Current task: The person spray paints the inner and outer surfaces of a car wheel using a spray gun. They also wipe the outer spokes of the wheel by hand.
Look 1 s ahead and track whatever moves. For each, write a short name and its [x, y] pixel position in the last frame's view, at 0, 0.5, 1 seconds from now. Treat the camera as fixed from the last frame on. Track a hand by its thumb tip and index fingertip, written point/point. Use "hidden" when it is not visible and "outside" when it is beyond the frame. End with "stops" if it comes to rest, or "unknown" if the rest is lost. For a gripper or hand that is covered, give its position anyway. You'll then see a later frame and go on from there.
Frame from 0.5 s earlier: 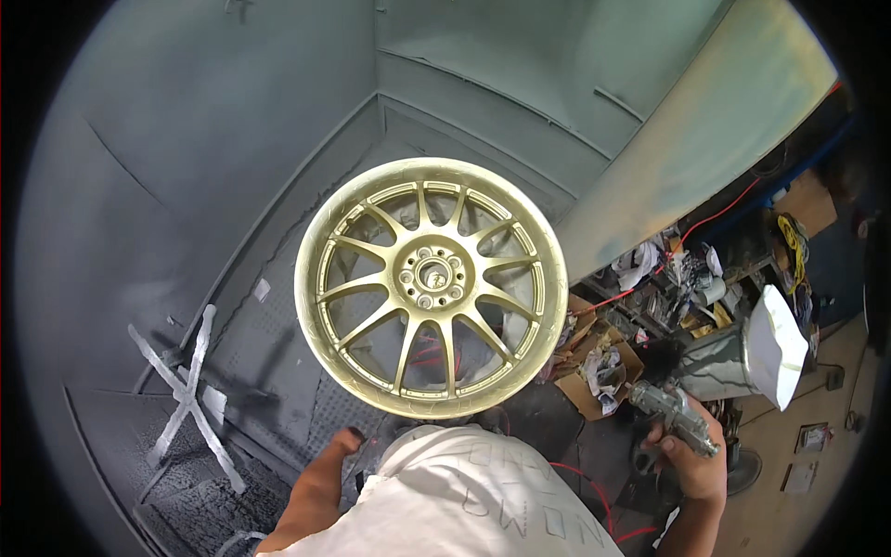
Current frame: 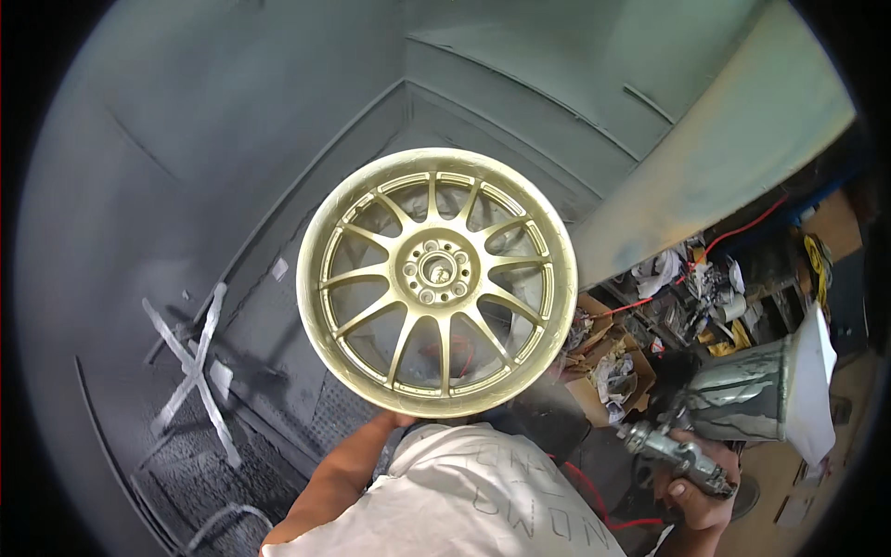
metal spray gun with paint cup: [682, 454] [702, 372] [723, 348]
left hand: [425, 406]/[428, 396] [429, 455]/[422, 454] [471, 479]/[464, 477]
right hand: [677, 488]/[679, 433] [705, 399]/[683, 361] [717, 373]/[713, 329]

